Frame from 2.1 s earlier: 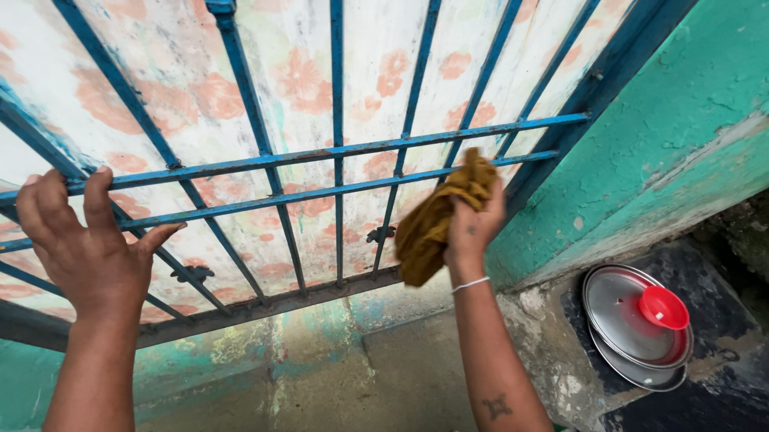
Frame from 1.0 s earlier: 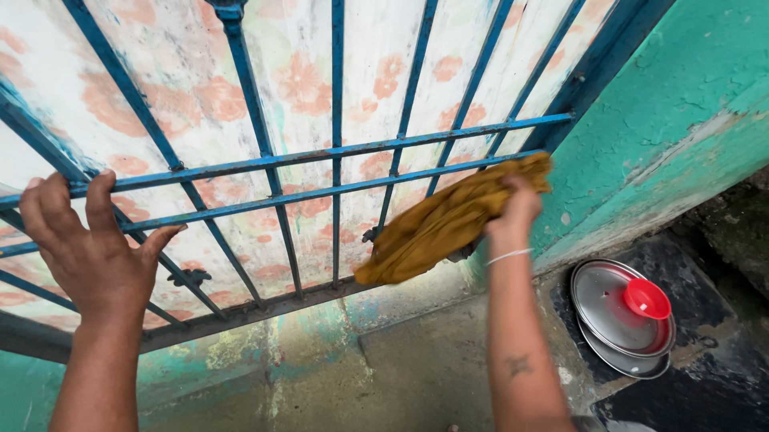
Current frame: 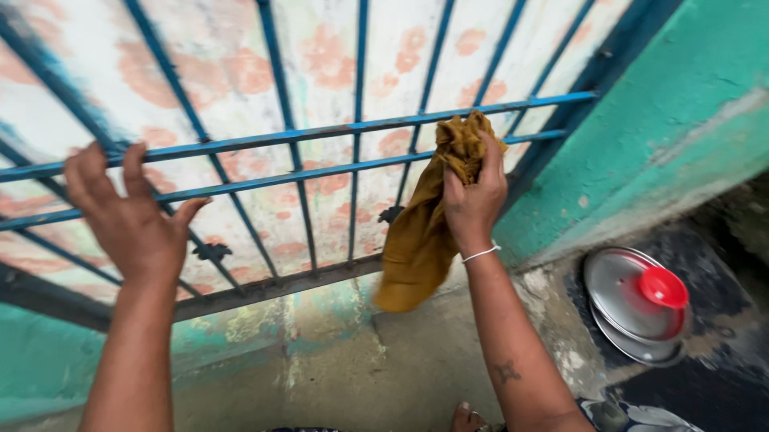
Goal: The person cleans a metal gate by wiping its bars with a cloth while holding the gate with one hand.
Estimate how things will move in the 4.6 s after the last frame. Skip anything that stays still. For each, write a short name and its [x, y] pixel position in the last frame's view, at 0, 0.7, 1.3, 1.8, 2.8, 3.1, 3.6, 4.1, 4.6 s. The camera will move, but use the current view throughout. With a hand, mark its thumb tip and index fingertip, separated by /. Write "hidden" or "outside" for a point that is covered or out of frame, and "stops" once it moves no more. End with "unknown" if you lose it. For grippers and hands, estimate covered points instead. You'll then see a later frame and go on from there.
mustard yellow cloth: [430, 214] [416, 219] [363, 229] [355, 231] [307, 235] [314, 237] [370, 207] [352, 229] [421, 196]
right hand: [453, 168]/[481, 138] [414, 177]/[425, 154] [359, 204]/[360, 175] [353, 193]/[366, 172] [298, 200]/[301, 170] [322, 222]/[322, 199] [362, 148]/[363, 115] [370, 167]/[361, 134] [427, 148]/[428, 106]

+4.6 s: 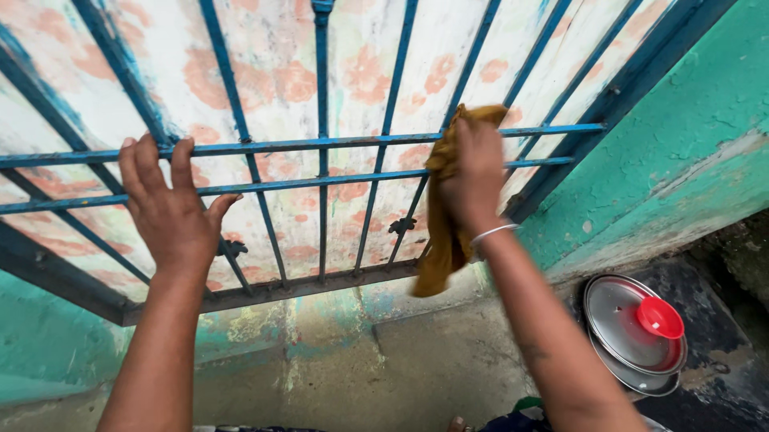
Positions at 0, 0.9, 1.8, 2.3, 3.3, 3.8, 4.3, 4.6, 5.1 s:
mustard yellow cloth: [447, 202] [461, 195] [476, 220] [527, 196] [474, 198] [457, 195] [387, 221] [365, 252] [327, 183]
left hand: [234, 200]/[189, 148] [236, 201]/[192, 151] [225, 197]/[187, 152] [229, 198]/[186, 151] [231, 202]/[190, 154] [234, 202]/[188, 150] [278, 212]/[196, 175] [330, 247]/[328, 226] [326, 172]/[301, 130]
right hand: [456, 157]/[462, 117] [478, 154]/[497, 134] [509, 149]/[511, 121] [563, 162]/[602, 120] [511, 172]/[529, 131] [481, 175]/[486, 134] [400, 198]/[406, 161] [395, 188]/[410, 161] [468, 126]/[468, 141]

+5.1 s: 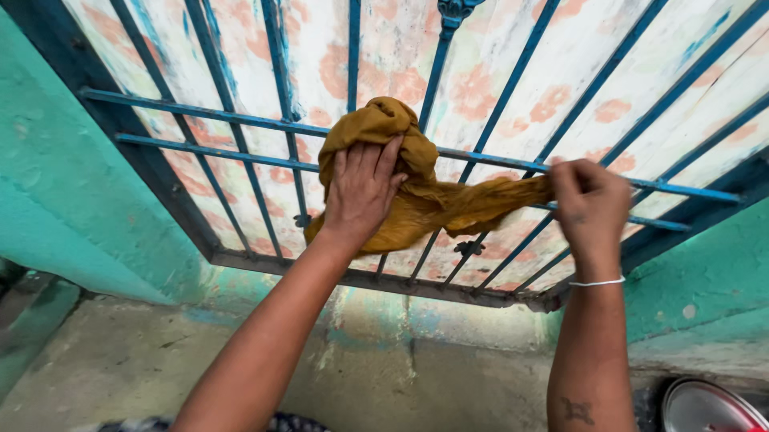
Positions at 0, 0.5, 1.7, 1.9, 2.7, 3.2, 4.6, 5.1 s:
mustard yellow cloth: [406, 186] [366, 194] [423, 192] [420, 205] [473, 216] [486, 212] [537, 213] [620, 224]
left hand: [407, 176]/[397, 133] [408, 168]/[390, 145] [446, 141]/[442, 140] [445, 154]/[441, 153] [504, 166]/[518, 137] [534, 169]/[521, 168] [568, 201]/[600, 184] [639, 203]/[668, 182]
right hand: [558, 163]/[554, 178] [551, 147]/[552, 156] [536, 145]/[540, 159] [539, 146]/[543, 160] [634, 136]/[655, 124] [626, 140]/[624, 146] [697, 167]/[689, 165] [696, 161]/[688, 166]

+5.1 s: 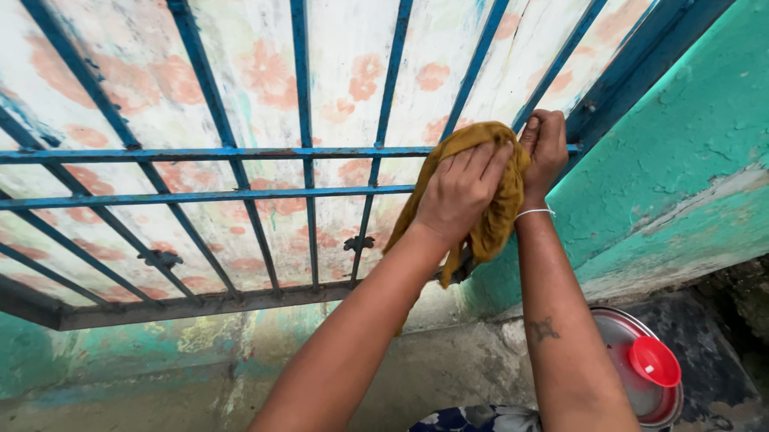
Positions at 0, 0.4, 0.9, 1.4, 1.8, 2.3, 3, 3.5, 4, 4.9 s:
mustard yellow cloth: [475, 198] [490, 200] [430, 239] [488, 242] [482, 200] [475, 210] [485, 228] [484, 238] [487, 233] [413, 241]
left hand: [489, 172]/[508, 144] [491, 137]/[488, 137] [432, 199]/[433, 177] [219, 203]/[196, 147] [190, 219]/[181, 155] [184, 214]/[174, 158] [209, 214]/[195, 159] stops
right hand: [535, 115]/[531, 121] [561, 111]/[546, 116] [453, 225]/[451, 170] [572, 150]/[590, 132] [515, 160]/[536, 142] [523, 158]/[537, 144] [529, 180]/[545, 164] [532, 190]/[548, 173] [524, 189]/[540, 171] [437, 203]/[458, 181]

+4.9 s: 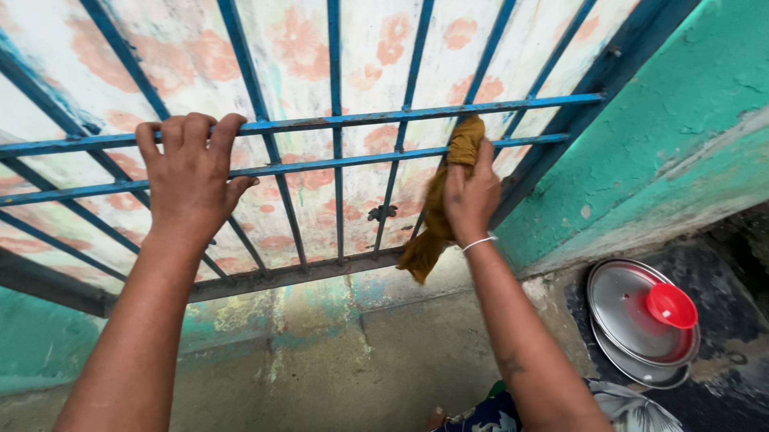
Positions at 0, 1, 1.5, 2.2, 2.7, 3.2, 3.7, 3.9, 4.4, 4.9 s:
mustard yellow cloth: [442, 199] [426, 204] [416, 218] [392, 215] [355, 240] [350, 223] [267, 230] [286, 246] [282, 248] [228, 258]
left hand: [247, 180]/[237, 119] [245, 183]/[231, 118] [208, 189]/[160, 121] [203, 189]/[146, 130] [205, 190]/[142, 132] [203, 187]/[140, 132] [207, 194]/[136, 133] [210, 194]/[135, 131] [249, 205]/[190, 168] [151, 227]/[163, 211]
right hand: [465, 160]/[484, 136] [444, 164]/[469, 135] [440, 162]/[449, 129] [405, 185]/[426, 151] [385, 175]/[380, 141] [372, 181]/[367, 148] [267, 208]/[260, 173] [322, 199]/[309, 166] [302, 209]/[301, 185] [290, 254]/[270, 198]

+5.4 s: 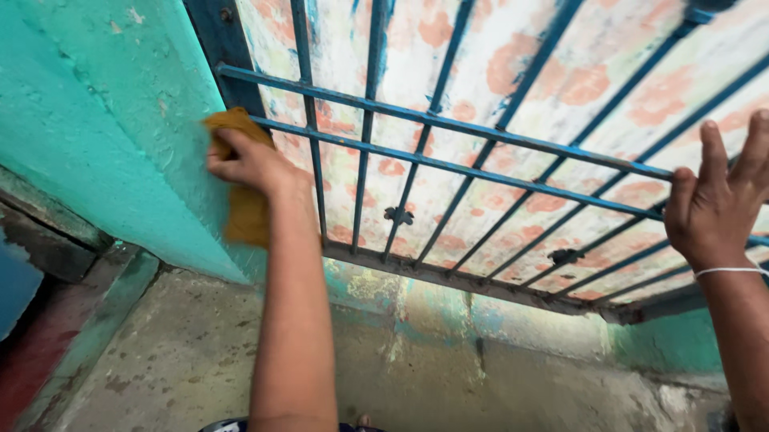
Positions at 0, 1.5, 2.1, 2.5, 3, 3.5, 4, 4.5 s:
mustard yellow cloth: [240, 178] [304, 180] [237, 145] [238, 146] [266, 158] [266, 157] [345, 186] [385, 194]
left hand: [224, 128]/[223, 133] [290, 123]/[266, 129] [262, 113]/[205, 112] [257, 115]/[208, 123] [284, 125]/[252, 126] [271, 114]/[259, 132] [313, 137]/[328, 166] [425, 163]/[425, 188]

